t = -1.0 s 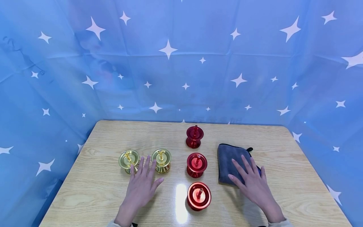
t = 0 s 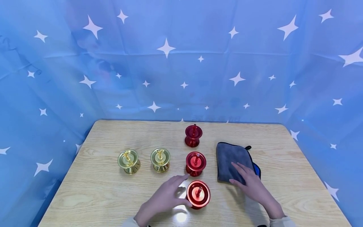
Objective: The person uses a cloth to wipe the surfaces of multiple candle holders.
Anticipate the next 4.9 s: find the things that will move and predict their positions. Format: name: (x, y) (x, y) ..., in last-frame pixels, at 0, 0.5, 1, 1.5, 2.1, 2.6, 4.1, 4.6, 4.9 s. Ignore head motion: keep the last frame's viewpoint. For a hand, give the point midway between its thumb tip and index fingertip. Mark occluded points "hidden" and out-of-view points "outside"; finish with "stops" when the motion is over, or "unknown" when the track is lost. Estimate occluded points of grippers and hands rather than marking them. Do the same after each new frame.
red metal candle holder: (198, 195) (198, 194) (198, 194) (198, 194) (201, 188) (216, 170) (213, 165) stops
left hand: (194, 189) (204, 195) (204, 195) (205, 195) (208, 188) (224, 169) (224, 163) (227, 164) (227, 165)
right hand: (236, 172) (234, 170) (228, 168) (227, 172) (239, 169) (246, 162) (227, 163) (229, 164) (233, 164)

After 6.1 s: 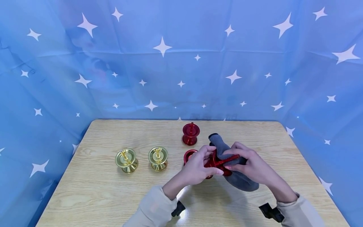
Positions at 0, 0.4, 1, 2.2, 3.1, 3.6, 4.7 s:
red metal candle holder: (216, 163) (216, 165) (216, 149) (202, 146) (203, 145) (200, 153) (203, 149)
gray cleaning cloth: (234, 164) (235, 167) (240, 154) (217, 161) (216, 161) (217, 157) (217, 163)
left hand: (225, 159) (225, 160) (224, 148) (212, 145) (210, 140) (210, 148) (209, 144)
right hand: (229, 163) (231, 163) (244, 142) (222, 153) (222, 147) stops

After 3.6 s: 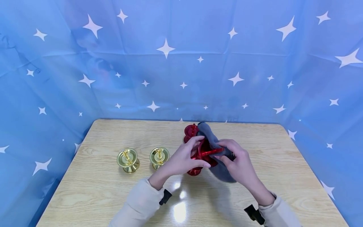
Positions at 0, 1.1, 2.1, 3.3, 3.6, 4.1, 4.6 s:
red metal candle holder: (201, 154) (205, 151) (205, 157) (202, 153) (197, 143) (203, 147) (206, 147)
gray cleaning cloth: (218, 158) (218, 164) (219, 153) (219, 166) (220, 163) (219, 168) (219, 167)
left hand: (212, 149) (211, 145) (213, 153) (209, 150) (201, 137) (205, 139) (211, 152)

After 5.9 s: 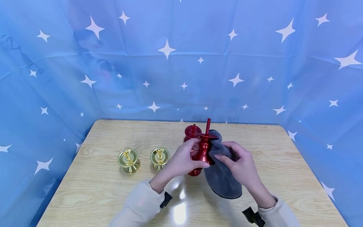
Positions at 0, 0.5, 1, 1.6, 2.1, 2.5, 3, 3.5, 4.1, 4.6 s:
red metal candle holder: (204, 148) (209, 147) (206, 149) (210, 147) (206, 146) (208, 146) (205, 148) (208, 151) (207, 155) (202, 180)
gray cleaning cloth: (221, 169) (219, 165) (220, 167) (221, 165) (220, 167) (220, 164) (221, 169) (222, 166) (225, 168) (240, 157)
left hand: (211, 153) (209, 151) (211, 153) (209, 150) (211, 152) (208, 151) (212, 155) (208, 151) (209, 146) (205, 175)
right hand: (222, 152) (225, 151) (222, 154) (226, 151) (222, 154) (224, 151) (221, 155) (224, 155) (225, 158) (247, 147)

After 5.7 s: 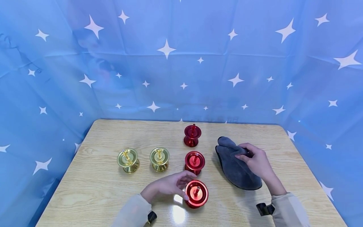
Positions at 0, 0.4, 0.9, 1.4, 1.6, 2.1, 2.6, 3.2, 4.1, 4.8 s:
gray cleaning cloth: (237, 165) (235, 166) (231, 169) (231, 169) (231, 165) (217, 157) (213, 157) (211, 165) (212, 168) (222, 162)
left hand: (196, 187) (190, 163) (198, 161) (198, 160) (197, 158) (203, 154) (203, 155) (206, 159) (206, 160) (199, 154)
right hand: (242, 152) (241, 154) (236, 157) (235, 157) (234, 155) (222, 149) (212, 154) (207, 161) (209, 162) (223, 149)

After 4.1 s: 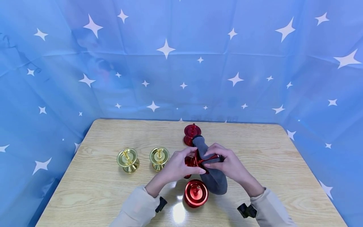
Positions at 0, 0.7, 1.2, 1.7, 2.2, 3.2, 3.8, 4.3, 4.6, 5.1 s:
red metal candle holder: (196, 161) (194, 156) (195, 157) (196, 160) (195, 161) (196, 148) (192, 150) (194, 153) stops
gray cleaning cloth: (212, 168) (222, 161) (215, 164) (214, 168) (213, 168) (209, 158) (209, 162) (212, 163) (211, 165) (212, 166)
left hand: (206, 159) (199, 154) (203, 154) (204, 155) (205, 156) (202, 147) (202, 149) stops
right hand: (209, 162) (223, 148) (208, 157) (207, 163) (209, 163) (216, 147) (210, 155) stops

